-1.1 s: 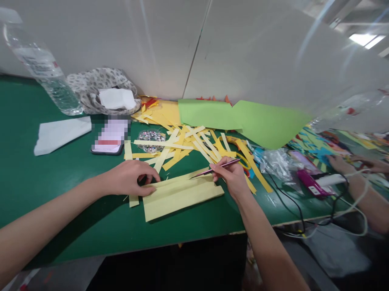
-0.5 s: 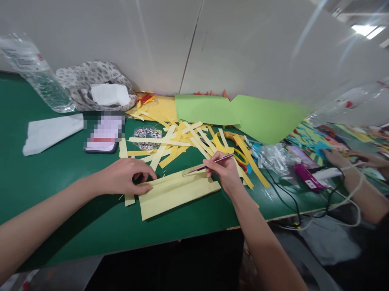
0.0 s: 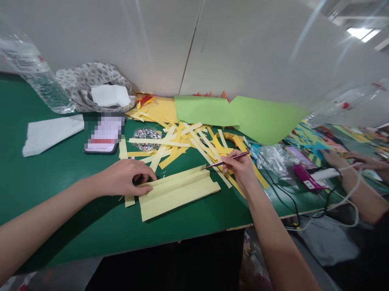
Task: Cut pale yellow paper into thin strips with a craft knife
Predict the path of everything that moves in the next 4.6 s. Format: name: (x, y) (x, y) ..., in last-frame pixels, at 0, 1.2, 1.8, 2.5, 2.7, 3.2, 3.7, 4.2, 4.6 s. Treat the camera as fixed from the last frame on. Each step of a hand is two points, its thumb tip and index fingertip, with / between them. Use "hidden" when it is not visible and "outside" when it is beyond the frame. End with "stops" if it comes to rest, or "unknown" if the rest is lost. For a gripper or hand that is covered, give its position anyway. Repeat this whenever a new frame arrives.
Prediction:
purple craft knife: (226, 161) (201, 165) (215, 162) (206, 161) (204, 161) (205, 161) (214, 160) (203, 163) (204, 163)
left hand: (150, 187)/(154, 183) (150, 185)/(146, 186) stops
right hand: (220, 157)/(229, 161) (193, 161)/(203, 165) (206, 159)/(216, 163) (198, 157)/(208, 161) (197, 157)/(206, 161) (197, 158)/(206, 161) (207, 156)/(216, 160) (197, 159)/(205, 163) (198, 157)/(207, 162)

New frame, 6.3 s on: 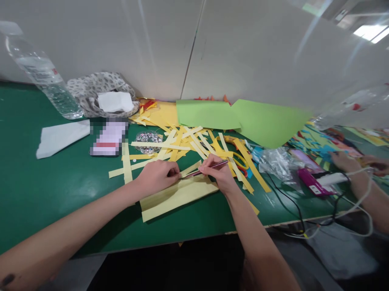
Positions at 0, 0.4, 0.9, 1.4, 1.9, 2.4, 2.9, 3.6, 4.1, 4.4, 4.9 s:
purple craft knife: (205, 171) (206, 170) (213, 165) (212, 167) (209, 169) (208, 169) (207, 171) (208, 171) (214, 165) (218, 159) (188, 167)
left hand: (178, 175)/(176, 177) (179, 175)/(176, 177) (179, 176)/(176, 178) (179, 175)/(176, 177) (179, 175)/(176, 177) (179, 176)/(176, 178) (178, 175)/(176, 178) (178, 173)/(176, 175) (171, 173)/(168, 171) (147, 189)/(142, 189) (156, 180)/(152, 182)
right hand: (198, 167)/(207, 170) (199, 166)/(208, 169) (205, 161)/(213, 165) (201, 164)/(210, 169) (200, 166)/(209, 170) (199, 166)/(207, 169) (199, 167)/(208, 171) (199, 168)/(207, 171) (207, 161)/(215, 166) (211, 154)/(218, 160) (181, 163)/(189, 167)

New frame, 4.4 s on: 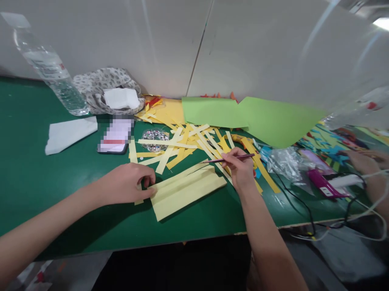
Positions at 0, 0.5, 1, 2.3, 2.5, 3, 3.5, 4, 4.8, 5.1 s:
purple craft knife: (228, 158) (198, 166) (188, 172) (196, 172) (189, 174) (224, 169) (187, 173) (184, 174) (192, 174) (185, 175)
left hand: (156, 188)/(150, 188) (164, 179)/(160, 180) (163, 179)/(163, 181) (159, 181)/(164, 173) (159, 182)/(164, 173) (159, 182)/(162, 173) (155, 183)/(162, 172) stops
right hand: (221, 154)/(228, 160) (191, 162)/(199, 167) (184, 168)/(192, 172) (186, 169)/(194, 174) (181, 169)/(190, 174) (214, 166)/(223, 171) (179, 169)/(188, 174) (177, 171)/(187, 176) (180, 171)/(189, 177) (175, 172)/(184, 178)

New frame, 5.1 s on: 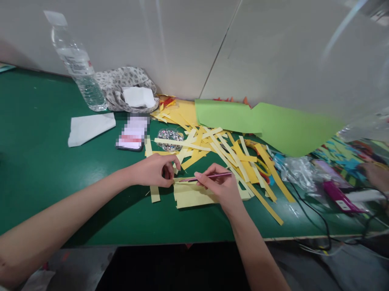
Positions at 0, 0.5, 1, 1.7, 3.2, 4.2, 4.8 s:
folded pale yellow paper sheet: (208, 191) (209, 191) (209, 190) (209, 193) (211, 194) (206, 177) (208, 176)
purple craft knife: (205, 178) (210, 178) (209, 177) (206, 178) (213, 180) (194, 149) (218, 135)
left hand: (172, 183)/(179, 172) (170, 185)/(179, 174) (172, 183)/(179, 174) (171, 184)/(180, 173) (174, 183)/(177, 180) (179, 158)/(175, 156) (178, 159)/(171, 154)
right hand: (195, 174)/(203, 180) (199, 174)/(207, 180) (199, 174)/(207, 180) (196, 174)/(204, 181) (202, 175)/(209, 182) (186, 154)/(188, 154) (198, 140)/(209, 144)

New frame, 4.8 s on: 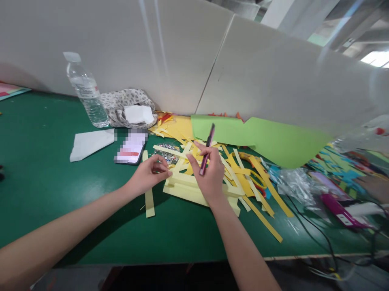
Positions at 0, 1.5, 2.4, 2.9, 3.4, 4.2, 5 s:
folded pale yellow paper sheet: (201, 189) (197, 170) (164, 175) (163, 175) (172, 168) (163, 161) (163, 167)
purple craft knife: (207, 150) (222, 156) (194, 170) (194, 170) (204, 164) (194, 167) (189, 173)
left hand: (172, 172)/(166, 167) (166, 162)/(157, 161) (177, 181)/(176, 180) (175, 178)/(176, 179) (169, 170)/(171, 170) (178, 170)/(179, 180) (179, 176)/(177, 182)
right hand: (190, 154)/(200, 158) (208, 157)/(218, 158) (181, 181)/(191, 177) (182, 181)/(190, 178) (192, 172)/(199, 168) (190, 175)/(185, 181) (185, 182)/(184, 192)

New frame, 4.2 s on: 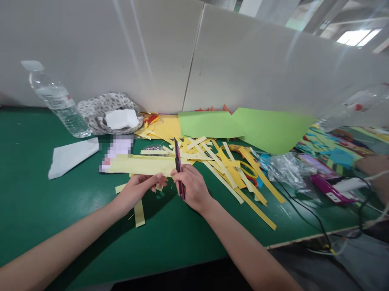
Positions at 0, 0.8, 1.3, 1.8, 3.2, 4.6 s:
folded pale yellow paper sheet: (147, 166) (147, 172) (148, 167) (149, 169) (163, 154) (195, 201)
purple craft knife: (179, 168) (175, 175) (205, 154) (203, 167) (215, 164) (273, 224)
left hand: (164, 173)/(167, 183) (166, 179)/(165, 185) (160, 176)/(159, 176) (162, 175)/(163, 168) (162, 174)/(163, 174) (167, 194)/(168, 178)
right hand: (177, 177)/(171, 183) (171, 184)/(171, 195) (192, 161)/(197, 157) (176, 169)/(194, 165) (188, 160)/(206, 159) (298, 232)/(269, 208)

